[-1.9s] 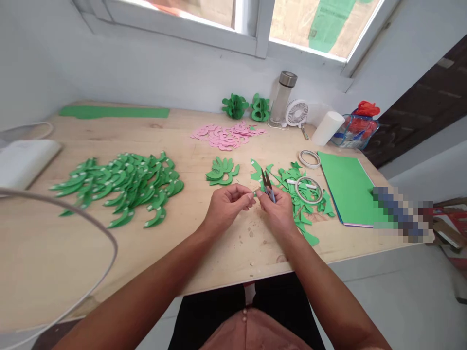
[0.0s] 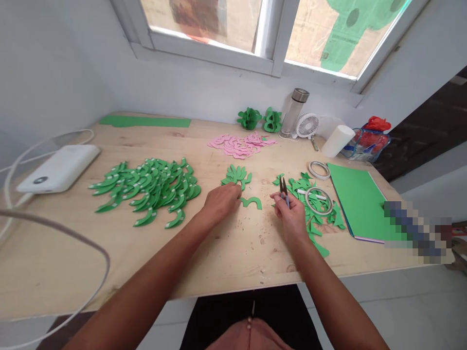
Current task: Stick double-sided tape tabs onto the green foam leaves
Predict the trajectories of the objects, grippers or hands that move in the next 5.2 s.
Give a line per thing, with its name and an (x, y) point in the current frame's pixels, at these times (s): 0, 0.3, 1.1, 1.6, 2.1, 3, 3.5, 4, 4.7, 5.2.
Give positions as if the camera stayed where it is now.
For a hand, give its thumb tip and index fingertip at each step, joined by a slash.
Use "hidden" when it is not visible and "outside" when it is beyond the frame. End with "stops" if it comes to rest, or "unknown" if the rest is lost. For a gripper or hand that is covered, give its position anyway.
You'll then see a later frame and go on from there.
thread snips with blue-grey handle: (284, 192) (283, 191) (317, 179) (331, 191) (330, 188) (316, 170) (282, 177) (287, 175) (291, 175) (290, 172)
double-sided tape roll: (318, 200) (318, 200) (318, 200) (318, 200) (321, 198) (310, 186) (263, 192) (265, 189) (273, 196) (274, 193)
curved green foam leaf: (251, 201) (252, 206) (265, 199) (263, 188) (265, 194) (262, 183) stops
left hand: (234, 201)/(238, 202) (235, 202)/(239, 204) (253, 190)/(258, 190) (252, 178)/(257, 175) (262, 197)/(268, 198) (264, 194)/(265, 194) (262, 182)/(266, 190) (262, 183)/(264, 192) (273, 196)/(274, 185) (275, 205)/(280, 193)
right hand: (275, 196)/(272, 198) (275, 196)/(271, 198) (308, 182)/(304, 185) (327, 196)/(329, 192) (327, 193)/(327, 195) (314, 178)/(316, 177) (270, 185)/(275, 186) (273, 183)/(274, 185) (278, 182)/(276, 184) (281, 178)/(276, 179)

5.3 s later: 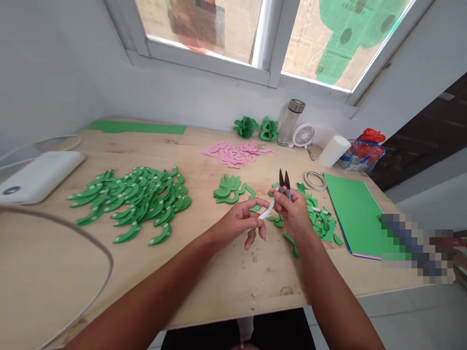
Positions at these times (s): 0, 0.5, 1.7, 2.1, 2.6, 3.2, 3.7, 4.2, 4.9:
thread snips with blue-grey handle: (285, 185) (279, 188) (279, 188) (281, 189) (276, 194) (271, 196) (270, 199) (273, 197) (267, 194)
double-sided tape roll: (264, 215) (257, 212) (254, 211) (252, 209) (258, 198) (257, 199) (254, 214) (258, 219) (245, 214)
left hand: (267, 222)/(272, 211) (263, 207)/(257, 210) (262, 205)/(259, 208) (260, 205)/(264, 195) (258, 210)/(255, 175) (261, 218)/(252, 175) (242, 194)/(248, 189) (260, 207)/(259, 212) (253, 196)/(250, 200)
right hand: (274, 193)/(270, 193) (281, 188)/(268, 195) (276, 195)/(268, 198) (274, 195)/(268, 200) (264, 200)/(261, 199) (260, 206)/(259, 206) (264, 214)/(269, 218) (265, 210)/(266, 214) (270, 192)/(260, 208)

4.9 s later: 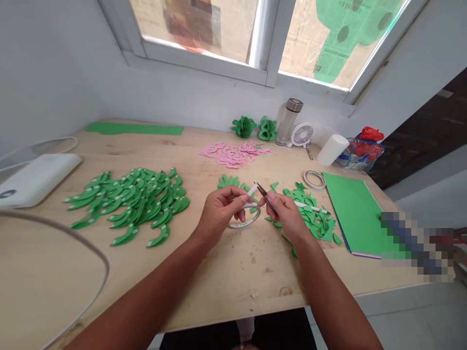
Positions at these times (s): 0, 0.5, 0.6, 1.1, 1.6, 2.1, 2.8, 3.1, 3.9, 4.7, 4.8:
right hand: (268, 193)/(259, 209) (266, 194)/(258, 211) (265, 194)/(258, 211) (264, 195)/(259, 211) (265, 194)/(260, 209) (260, 199)/(260, 211) (260, 200)/(257, 211) (261, 199)/(259, 211) (257, 202)/(256, 210) (260, 200)/(257, 208) (260, 199)/(258, 209)

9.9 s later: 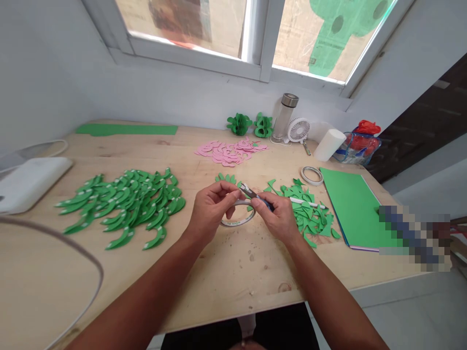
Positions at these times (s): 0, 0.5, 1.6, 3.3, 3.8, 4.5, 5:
thread snips with blue-grey handle: (255, 196) (256, 198) (256, 196) (300, 178) (288, 184) (279, 186) (271, 187)
double-sided tape roll: (238, 213) (238, 214) (238, 214) hidden hidden hidden (296, 200)
right hand: (253, 201)/(253, 211) (253, 201)/(252, 210) (253, 199)/(255, 209) (296, 180)/(293, 182) (283, 186)/(282, 185) (274, 188)/(275, 191) (266, 189)/(269, 193)

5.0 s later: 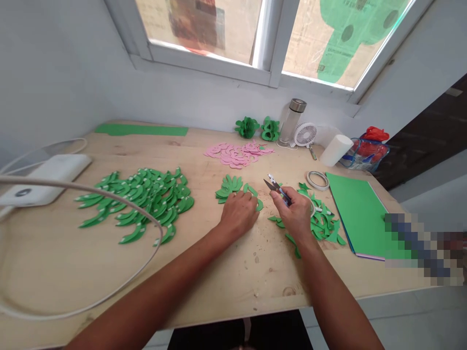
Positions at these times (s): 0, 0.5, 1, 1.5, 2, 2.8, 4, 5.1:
thread snips with blue-grey handle: (278, 191) (286, 189) (276, 191) (271, 194) (269, 190) (267, 191) (265, 197) (258, 202)
curved green foam leaf: (257, 199) (261, 201) (257, 204) (259, 203) (261, 204) (263, 208) (243, 188) (246, 188)
left hand: (255, 211)/(255, 210) (249, 214)/(255, 217) (255, 219)/(255, 220) (255, 219)/(257, 222) (256, 218)/(259, 222) (258, 213)/(257, 216) (245, 195)/(245, 190) (245, 197)/(245, 196)
right hand: (273, 193)/(276, 197) (280, 189)/(281, 195) (271, 193)/(274, 202) (265, 198)/(267, 204) (268, 195)/(265, 202) (267, 197)/(265, 205) (261, 204)/(261, 202) (255, 209)/(256, 210)

